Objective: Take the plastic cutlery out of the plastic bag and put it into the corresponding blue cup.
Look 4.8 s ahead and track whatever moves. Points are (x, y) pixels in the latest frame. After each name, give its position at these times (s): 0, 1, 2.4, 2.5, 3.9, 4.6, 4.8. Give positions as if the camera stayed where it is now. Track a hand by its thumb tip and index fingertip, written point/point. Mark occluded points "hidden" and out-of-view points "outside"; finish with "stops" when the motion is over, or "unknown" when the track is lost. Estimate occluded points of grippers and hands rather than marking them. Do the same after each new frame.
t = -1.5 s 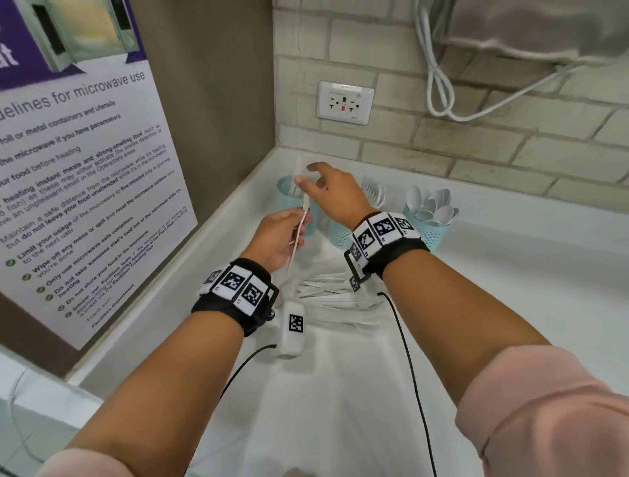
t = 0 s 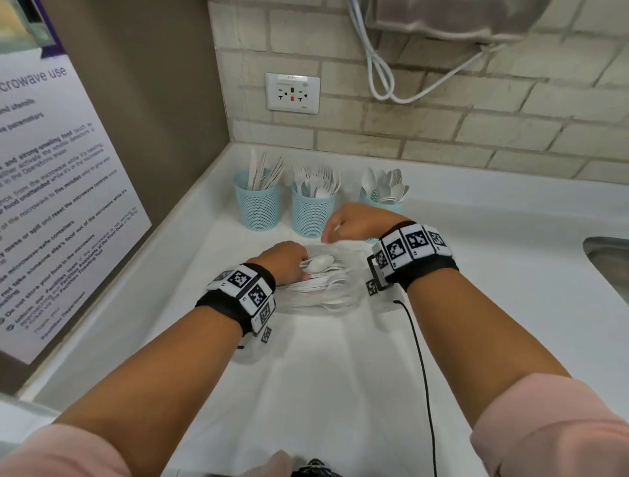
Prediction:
bunch of white plastic spoons: (314, 265) (303, 245) (292, 237) (293, 236) (375, 188) hidden hidden
left hand: (310, 276)/(304, 262) (302, 252)/(294, 262) (294, 212)/(309, 229) (295, 211)/(312, 229) (301, 284)/(300, 261) (315, 301)/(307, 257) (317, 310)/(314, 254)
right hand: (325, 238)/(322, 239) (350, 243)/(342, 238) (306, 214)/(302, 197) (306, 214)/(304, 203) (388, 179)/(386, 174) (338, 274)/(328, 257) (343, 262)/(329, 249)

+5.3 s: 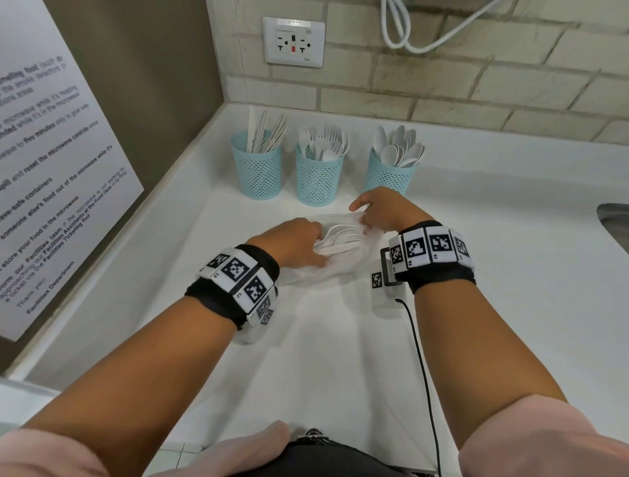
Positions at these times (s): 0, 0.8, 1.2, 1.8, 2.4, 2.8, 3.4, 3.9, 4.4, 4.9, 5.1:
clear plastic cutlery bag: (332, 251) (325, 255) (325, 255) (320, 253) (320, 253) (320, 253) (320, 253) (320, 253) (320, 253) (329, 256) (330, 255)
bunch of white plastic forks: (332, 241) (317, 224) (314, 218) (322, 206) (330, 161) (333, 129) hidden hidden hidden hidden hidden
white plastic knife: hidden (309, 226) (308, 224) (306, 210) (289, 196) (282, 193) (276, 173) (276, 103) (272, 138) hidden hidden
left hand: (330, 260)/(318, 241) (323, 227)/(324, 223) (324, 218)/(327, 223) (325, 190)/(338, 200) (305, 167)/(316, 175) (278, 149)/(305, 172) (276, 147)/(292, 153) (242, 163)/(250, 164) (307, 223)/(309, 221) (327, 260)/(321, 223) (327, 262)/(322, 230)
right hand: (366, 218)/(349, 211) (365, 220)/(350, 208) (364, 221)/(350, 207) (339, 180)/(337, 167) (349, 136)/(348, 126) (351, 97)/(349, 87) (273, 124)/(274, 120) (305, 72)/(291, 71) (298, 121)/(284, 124) (355, 235)/(338, 217) (357, 242)/(330, 211)

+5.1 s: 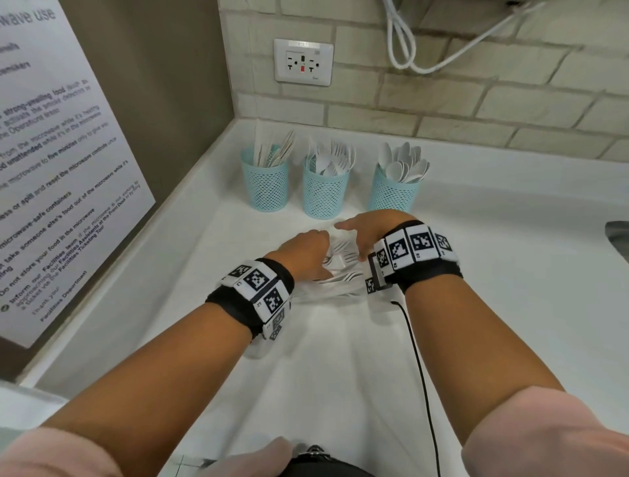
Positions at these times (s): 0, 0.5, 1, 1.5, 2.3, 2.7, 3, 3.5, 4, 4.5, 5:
bunch of white plastic forks: hidden hidden (339, 253) (326, 247) (318, 210) (323, 203) (324, 203) (317, 205) (321, 213) (324, 211) (325, 210)
white plastic spoon: hidden hidden hidden (320, 241) (318, 204) (316, 190) (315, 190) (301, 198) (310, 210) (310, 201) (310, 200)
white plastic fork: hidden hidden hidden hidden (318, 256) (318, 256) (318, 256) (318, 256) (319, 239) hidden hidden
left hand: (331, 275)/(327, 243) (334, 271)/(321, 258) (330, 262)/(322, 253) (326, 239)/(316, 242) (326, 197)/(335, 193) (323, 196)/(328, 192) (324, 203)/(325, 196) (317, 206)/(315, 203) (321, 217)/(321, 219) (327, 207)/(329, 205) (325, 202)/(331, 203)
right hand: (362, 256)/(335, 225) (366, 252)/(341, 222) (369, 251)/(348, 223) (372, 248)/(348, 223) (337, 178)/(344, 158) (325, 186)/(342, 153) (337, 181)/(334, 171) (325, 222)/(336, 230) (330, 238)/(332, 233) (332, 191)/(330, 185) (334, 190)/(332, 182)

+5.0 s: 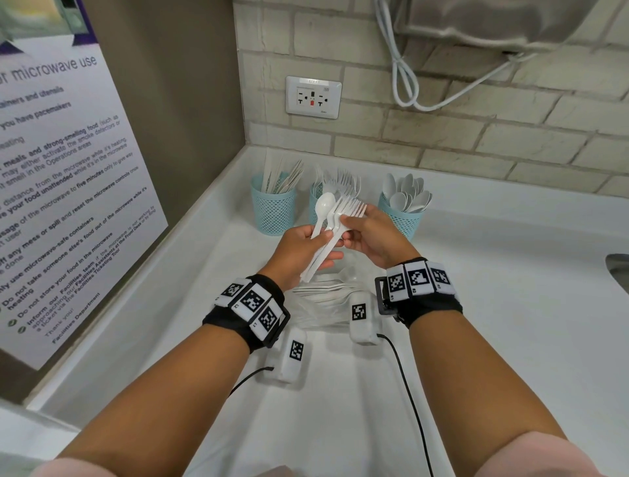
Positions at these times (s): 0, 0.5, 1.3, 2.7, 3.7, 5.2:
bunch of white plastic forks: (331, 237) (330, 236) (359, 164) hidden hidden hidden
white plastic spoon: (316, 227) (309, 226) (301, 207) (413, 179) hidden hidden
left hand: (331, 230)/(337, 230) (328, 225)/(330, 225) (303, 201)/(315, 211) (292, 266)/(305, 264) (313, 268)/(318, 255) (327, 278)/(324, 276)
right hand: (340, 218)/(339, 210) (338, 213)/(338, 215) (378, 138)/(383, 132) (442, 150)/(434, 141) (376, 188)/(366, 187) (370, 280)/(358, 257)

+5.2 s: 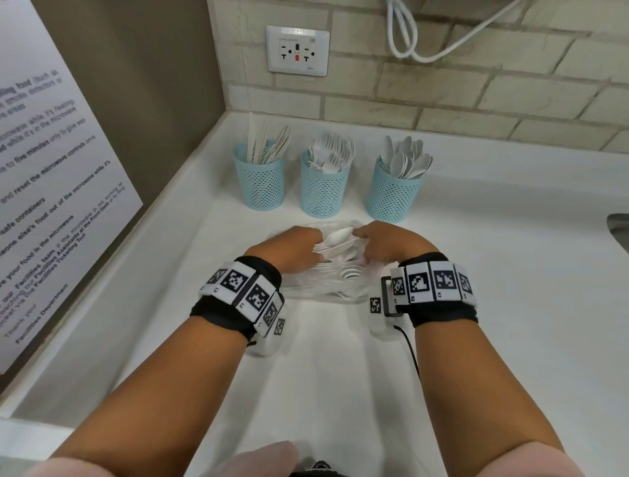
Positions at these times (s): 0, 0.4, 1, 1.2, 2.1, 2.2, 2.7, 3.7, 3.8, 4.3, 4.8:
bunch of white plastic spoons: (329, 242) (321, 227) (313, 221) (315, 220) (278, 194) (267, 192) (231, 181) (306, 197) (310, 197) (315, 201) (319, 196)
white plastic knife: hidden (328, 241) (322, 231) (323, 229) (316, 186) (317, 153) (271, 138) hidden hidden hidden hidden
left hand: (323, 253)/(319, 252) (322, 238)/(316, 241) (321, 221)/(330, 220) (323, 222)/(331, 216) (289, 193)/(289, 184) (276, 189)/(277, 182) (235, 176)/(238, 167) (314, 193)/(319, 188) (316, 194)/(321, 189) (321, 201)/(328, 196) (328, 196)/(323, 208)
right hand: (367, 253)/(354, 229) (352, 244)/(344, 219) (332, 204)/(337, 184) (333, 200)/(342, 179) (323, 145)/(324, 132) (334, 114)/(336, 102) (281, 111)/(274, 109) (327, 150)/(320, 155) (323, 150)/(320, 151) (326, 164)/(325, 164) (328, 173)/(328, 166)

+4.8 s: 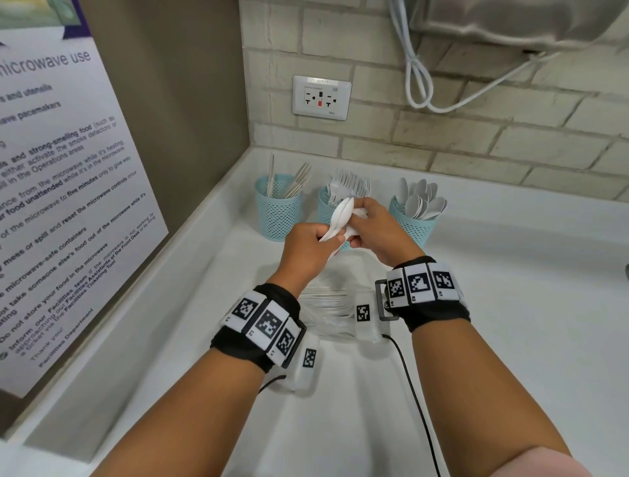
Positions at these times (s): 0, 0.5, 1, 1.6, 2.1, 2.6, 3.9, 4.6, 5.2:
bunch of white plastic spoons: (335, 232) (323, 233) (321, 239) (328, 237) (337, 243) (346, 243) (447, 179) (407, 199) hidden
left hand: (344, 233)/(339, 245) (335, 225)/(339, 231) (333, 226)/(338, 232) (338, 226)/(343, 234) (332, 228)/(338, 229) (343, 228)/(346, 233) (316, 261)/(318, 260) (292, 268)/(306, 264) (329, 290)/(333, 287)
right hand: (345, 211)/(345, 204) (342, 211)/(338, 202) (346, 215)/(344, 209) (349, 193)/(352, 209) (371, 204)/(364, 196) (351, 197)/(349, 203) (437, 165)/(435, 178) (407, 195)/(407, 181) (370, 292)/(357, 268)

